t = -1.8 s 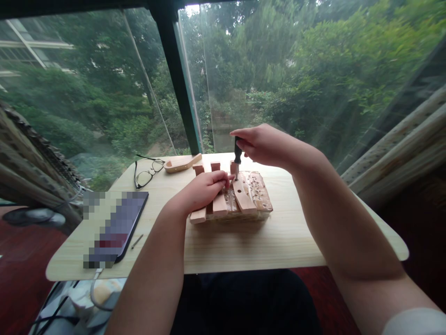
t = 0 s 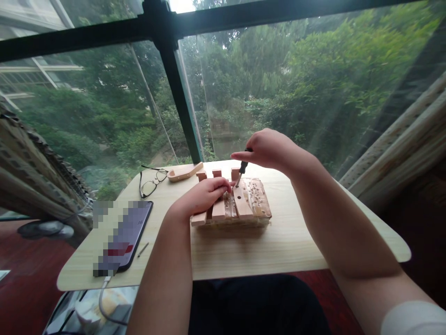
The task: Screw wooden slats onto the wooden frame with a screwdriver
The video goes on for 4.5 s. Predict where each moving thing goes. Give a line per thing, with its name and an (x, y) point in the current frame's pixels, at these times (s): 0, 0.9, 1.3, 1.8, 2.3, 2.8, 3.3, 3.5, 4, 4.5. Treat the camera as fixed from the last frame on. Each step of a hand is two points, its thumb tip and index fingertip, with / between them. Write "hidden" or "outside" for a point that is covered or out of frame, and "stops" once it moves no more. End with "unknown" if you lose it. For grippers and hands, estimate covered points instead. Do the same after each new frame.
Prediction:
black-handled screwdriver: (243, 167) (244, 159) (243, 162) (250, 175) (239, 187) (241, 184) (241, 181) (243, 167) (239, 173) (238, 173)
small metal screw: hidden (222, 171) (224, 173) (243, 187) hidden hidden hidden (238, 196) stops
left hand: (229, 187)/(232, 193) (218, 167)/(221, 167) (221, 172)/(224, 169) (224, 184)/(231, 182) (226, 198)/(242, 199) (226, 196)/(241, 198) (227, 196)/(243, 196) (227, 195)/(239, 194) stops
right hand: (232, 155)/(250, 160) (229, 169)/(230, 168) (225, 173)/(225, 176) (247, 185)/(249, 189) (243, 192)/(244, 194) (242, 197)/(240, 200) (235, 199)/(242, 195) (235, 183)/(232, 176) (216, 147)/(234, 148) (224, 143)/(243, 147)

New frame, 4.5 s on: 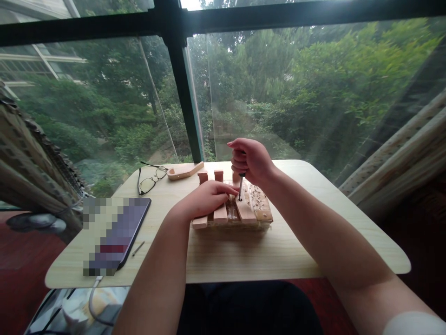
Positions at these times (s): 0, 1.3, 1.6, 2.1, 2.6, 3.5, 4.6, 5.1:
right hand: (229, 144)/(248, 149) (241, 152)/(234, 156) (235, 156)/(233, 155) (230, 162)/(230, 158) (235, 158)/(230, 158) (236, 163)/(235, 163) (237, 165)/(237, 168) (233, 158)/(237, 168)

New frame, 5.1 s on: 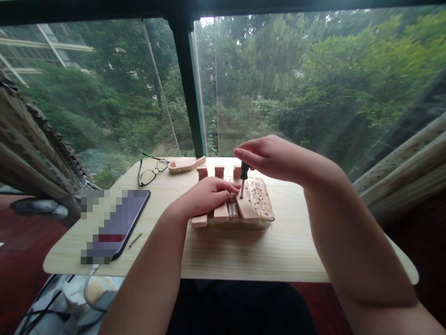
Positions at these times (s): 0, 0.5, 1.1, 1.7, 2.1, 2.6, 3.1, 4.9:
black-handled screwdriver: (245, 172) (245, 172) (246, 171) (312, 71) (276, 165) (288, 167) (227, 171) (185, 231)
curved wooden slat: (187, 167) (187, 167) (187, 167) (187, 167) (187, 167) (187, 167) (187, 167) (170, 124)
small metal screw: hidden hidden hidden hidden hidden hidden (69, 274) (83, 262)
left hand: (231, 194)/(240, 195) (230, 194)/(240, 194) (230, 195)/(242, 195) (228, 194)/(241, 195) (224, 186)/(235, 185) (187, 167)/(197, 163) (112, 249)/(115, 248) (150, 128)/(158, 125)
right hand: (236, 153)/(240, 164) (240, 158)/(237, 160) (246, 163)/(242, 161) (375, 26)/(352, 50) (282, 161)/(280, 159) (286, 168)/(289, 172) (217, 190)/(227, 202) (165, 251)/(170, 243)

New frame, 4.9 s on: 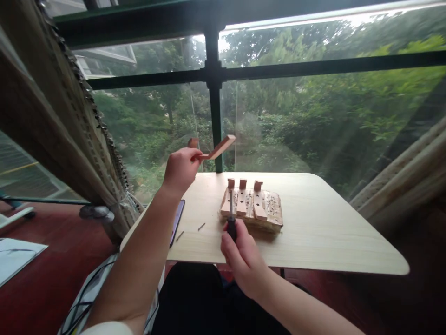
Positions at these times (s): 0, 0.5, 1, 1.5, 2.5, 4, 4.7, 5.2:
black-handled screwdriver: (231, 222) (295, 185) (294, 187) (291, 188) (291, 187) (290, 189) (300, 188) (294, 189)
curved wooden slat: (212, 154) (277, 210) (274, 205) stops
small metal screw: (180, 236) hidden hidden hidden (202, 223) (292, 183) (282, 187) (283, 184)
left hand: (202, 158)/(205, 155) (263, 196)/(269, 200) (262, 199)/(277, 201) (263, 201)/(278, 203) (201, 217)/(205, 216) (282, 190)/(279, 191) (279, 194)/(277, 195) (279, 190)/(276, 191)
right hand: (223, 233)/(222, 230) (285, 182)/(287, 186) (279, 188)/(286, 190) (278, 189)/(280, 188) (277, 188)/(285, 192) (279, 194)/(280, 189) (288, 186)/(290, 189) (279, 190)/(285, 195)

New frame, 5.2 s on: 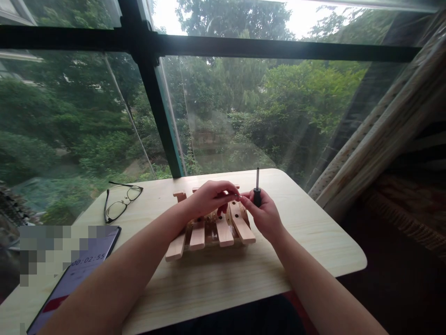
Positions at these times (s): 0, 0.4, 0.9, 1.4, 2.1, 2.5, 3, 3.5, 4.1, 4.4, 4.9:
black-handled screwdriver: (257, 193) (257, 193) (255, 192) (249, 198) (241, 183) (229, 195) (239, 191) (234, 191) (234, 189) (237, 187) (239, 187)
small metal screw: (238, 195) (237, 198) (235, 201) (234, 214) (232, 198) hidden hidden hidden hidden hidden hidden
left hand: (239, 198)/(237, 198) (238, 199)/(236, 198) (235, 200)/(233, 203) (232, 210)/(233, 214) (222, 211)/(233, 216) (222, 210)/(231, 214) (222, 211)/(230, 218) (223, 211)/(231, 217) stops
right hand: (240, 197)/(248, 201) (237, 202)/(249, 201) (236, 199)/(249, 199) (234, 210)/(240, 208) (235, 193)/(240, 193) (229, 197)/(230, 201) (230, 198)/(234, 198) (227, 198)/(235, 200) (223, 198)/(236, 199) (224, 197)/(237, 197) (227, 198)/(237, 198)

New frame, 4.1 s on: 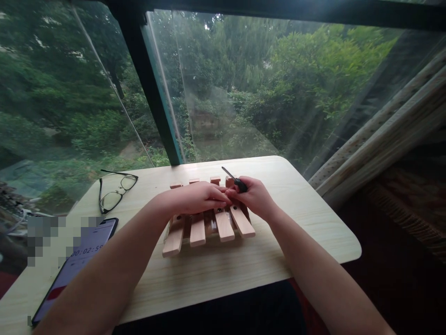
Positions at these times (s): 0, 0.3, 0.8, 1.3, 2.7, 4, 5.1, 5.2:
black-handled screwdriver: (238, 182) (241, 180) (243, 180) (247, 178) (247, 179) (246, 180) (248, 173) (240, 167)
left hand: (227, 204)/(233, 207) (228, 206)/(234, 207) (228, 205)/(235, 208) (228, 205)/(239, 207) (222, 203)/(241, 207) (223, 198)/(239, 200) (222, 202)/(239, 206) (222, 202)/(240, 205)
right hand: (226, 192)/(240, 193) (227, 191)/(241, 191) (230, 192)/(241, 192) (231, 190)/(246, 189) (231, 190)/(239, 188) (229, 190)/(238, 187) (249, 194)/(257, 193) (240, 180)/(254, 184)

